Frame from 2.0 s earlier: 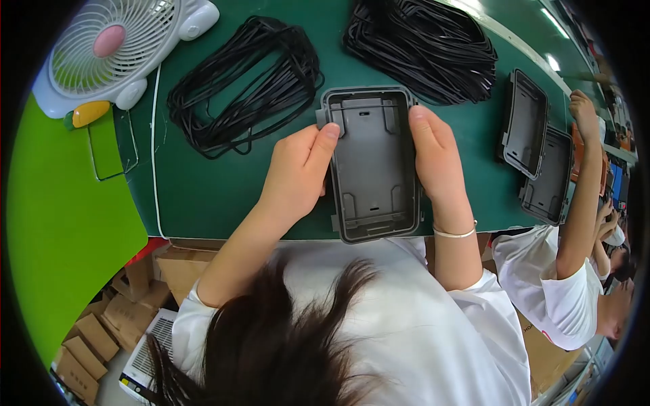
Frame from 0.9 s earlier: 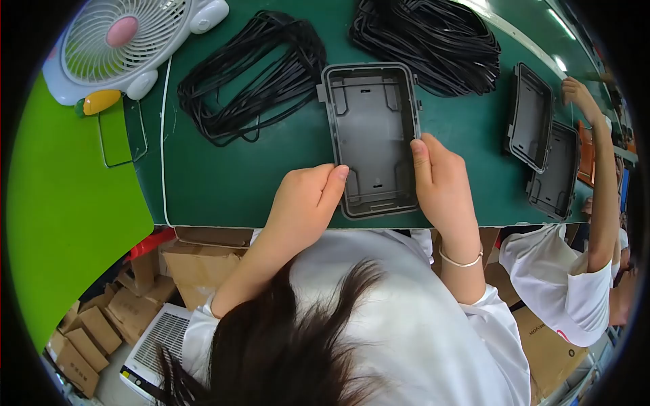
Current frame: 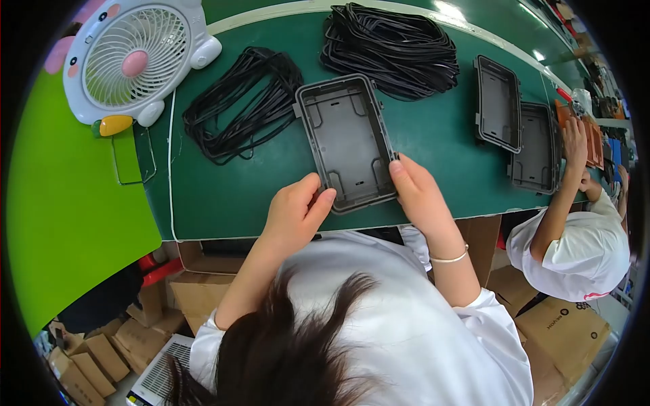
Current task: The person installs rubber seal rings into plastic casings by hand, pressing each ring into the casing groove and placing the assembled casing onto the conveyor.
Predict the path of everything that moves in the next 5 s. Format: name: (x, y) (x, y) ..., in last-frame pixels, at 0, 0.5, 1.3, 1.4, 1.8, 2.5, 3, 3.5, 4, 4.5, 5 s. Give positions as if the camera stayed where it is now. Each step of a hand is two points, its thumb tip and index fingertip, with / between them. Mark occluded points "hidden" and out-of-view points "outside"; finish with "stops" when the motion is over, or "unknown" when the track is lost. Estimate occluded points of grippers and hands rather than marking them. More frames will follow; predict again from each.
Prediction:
dark grey plastic casing: (347, 143) (350, 142) (350, 142) (350, 142) (349, 147) (349, 147) (436, 199) hidden hidden hidden hidden
dark grey plastic casing: hidden hidden outside outside outside outside outside outside outside outside (264, 196)
left hand: (331, 192)/(310, 202) (321, 180)/(311, 197) (331, 194)/(312, 197) (332, 194)/(312, 197) (355, 120)/(339, 68) (338, 123)/(315, 72) (378, 131)/(373, 87) (357, 136)/(363, 123) (351, 144)/(353, 133) (252, 191)/(251, 172) (275, 243)/(268, 216)
right hand: (393, 159)/(383, 169) (389, 156)/(386, 165) (388, 154)/(383, 142) (387, 152)/(379, 154) (385, 149)/(382, 150) (381, 155)/(383, 147) (460, 201)/(453, 184) (425, 244)/(421, 250) (483, 0)/outside outside (361, 194)/(345, 181)

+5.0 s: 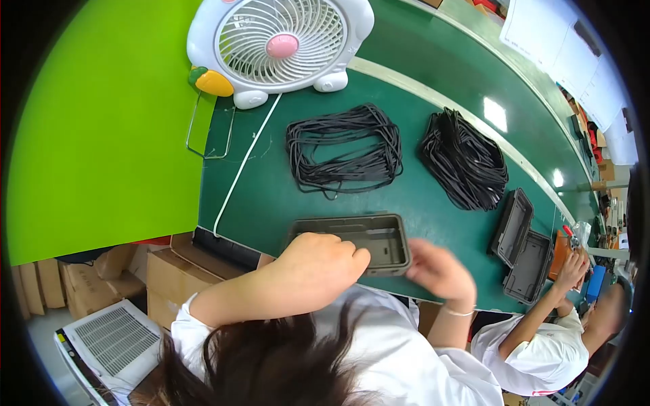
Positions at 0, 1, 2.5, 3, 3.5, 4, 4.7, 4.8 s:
dark grey plastic casing: (352, 244) (371, 241) stops
left hand: (344, 284)/(348, 262) (328, 163)/(333, 154) (299, 157)/(288, 149) (344, 145)/(351, 125) (352, 135)/(361, 121) (308, 138)/(319, 123) (299, 136)/(298, 121) (294, 125)/(289, 112)
right hand: (412, 268)/(405, 255) (409, 204)/(407, 198) (378, 143)/(381, 136) (386, 137)/(387, 128) (381, 139)/(379, 131) (393, 142)/(387, 129) (390, 120)/(383, 112) (396, 105)/(394, 97)

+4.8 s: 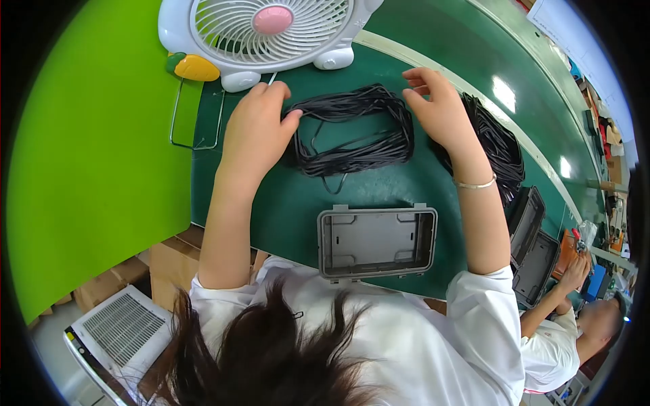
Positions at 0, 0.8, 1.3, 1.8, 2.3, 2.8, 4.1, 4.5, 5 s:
black rubber seal ring: hidden (391, 170) (401, 175) (361, 62) (367, 74) (365, 92) (289, 169) (267, 198) (261, 201)
left hand: (290, 111)/(284, 97) (304, 200)/(306, 191) (319, 171)/(320, 156) (297, 95)/(298, 96) (282, 120)/(284, 126) (310, 91)/(318, 82) (286, 119)/(320, 92) (200, 177)/(252, 127) (199, 151)/(267, 94)
right hand: (410, 88)/(408, 78) (427, 150)/(427, 143) (445, 160)/(438, 144) (432, 54)/(422, 35) (448, 56)/(444, 46) (406, 111)/(400, 96) (318, 155)/(327, 132) (416, 87)/(421, 82) (352, 194)/(349, 180)

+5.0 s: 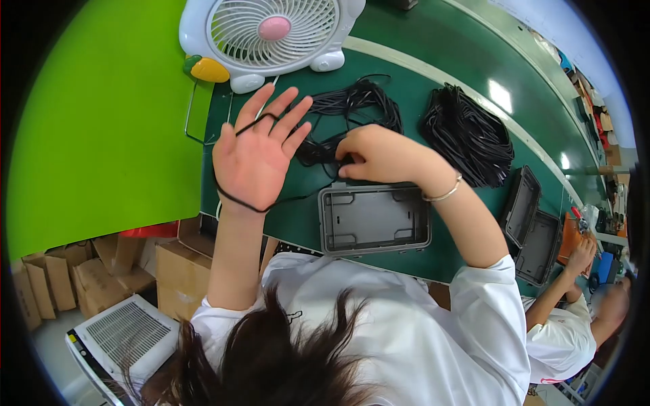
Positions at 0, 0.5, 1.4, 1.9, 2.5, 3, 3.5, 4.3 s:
black rubber seal ring: (266, 167) (168, 170) (380, 238) (376, 221) (391, 218) (401, 224) (418, 223) (443, 239)
left hand: (218, 118)/(272, 84) (96, 137)/(167, 65) (324, 224)/(355, 206) (307, 219)/(304, 188) (320, 219)/(323, 192) (354, 226)/(366, 202) (393, 227)/(411, 198) (395, 257)/(420, 228)
right hand: (348, 174)/(346, 162) (377, 150)/(378, 145) (441, 209)/(440, 200) (435, 225)/(436, 217) (446, 236)/(450, 229) (444, 237)/(448, 229) (450, 222)/(452, 214) (492, 238)/(483, 217)

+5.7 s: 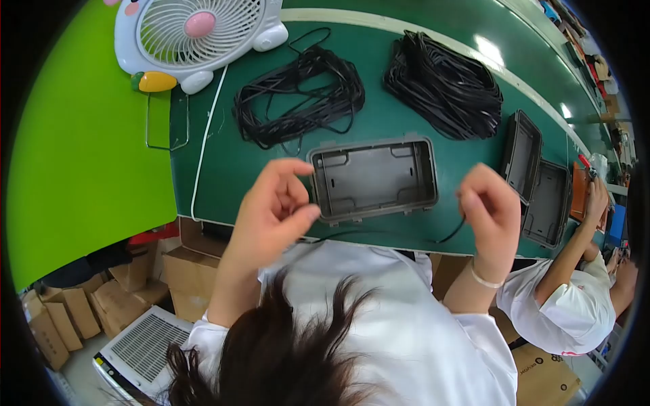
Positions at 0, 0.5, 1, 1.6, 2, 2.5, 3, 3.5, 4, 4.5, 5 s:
dark grey plastic casing: hidden hidden hidden hidden hidden hidden hidden hidden outside outside (462, 4)
black rubber seal ring: (381, 228) (371, 181) (371, 185) (382, 228) (372, 187) (371, 188) (374, 185) (374, 185) (370, 184) (370, 182) (371, 175)
left hand: (314, 211)/(308, 170) (305, 217)/(312, 220) (315, 214)/(315, 209) (322, 268)/(325, 265) (314, 220)/(315, 215) (323, 227)/(318, 246) (322, 219)/(309, 232) (321, 221)/(319, 238) (311, 212)/(299, 224) (307, 204)/(296, 205) (308, 195)/(299, 198)
right hand: (460, 197)/(462, 200) (433, 137)/(437, 139) (431, 143)/(435, 144) (445, 185)/(450, 187) (425, 138)/(429, 138) (424, 140)/(424, 129) (427, 139)/(426, 132) (427, 144)/(417, 139) (487, 58)/(480, 46) outside outside

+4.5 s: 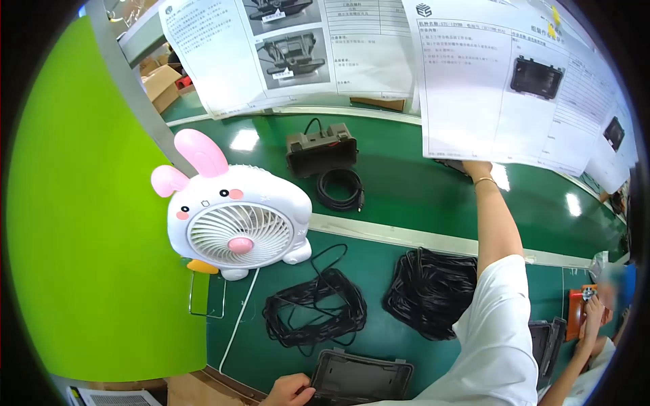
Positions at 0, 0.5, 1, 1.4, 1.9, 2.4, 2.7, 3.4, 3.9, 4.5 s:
dark grey plastic casing: (362, 379) (362, 376) (362, 376) (362, 381) (364, 388) (371, 392) (374, 393) (374, 393) (374, 392) (370, 381)
dark grey plastic casing: (452, 165) (464, 181) (429, 286) (429, 292) stops
black rubber seal ring: (362, 379) (362, 376) (362, 376) (362, 381) (364, 388) (371, 392) (374, 393) (374, 393) (374, 392) (370, 381)
left hand: (313, 389)/(304, 387) (314, 385)/(307, 385) (308, 377)/(305, 382) (322, 391)/(312, 394) (320, 391)/(318, 385) (327, 403)/(322, 401) (327, 405)/(323, 404) outside (325, 404)/outside (310, 392)/(309, 392)
right hand: (461, 146)/(471, 140) (478, 162)/(477, 161) (457, 285)/(458, 269) (422, 363)/(422, 352) (411, 382)/(414, 375) (417, 380)/(421, 379) (424, 379)/(426, 378) (421, 375)/(423, 376) (420, 374)/(419, 372) (406, 361)/(402, 352)

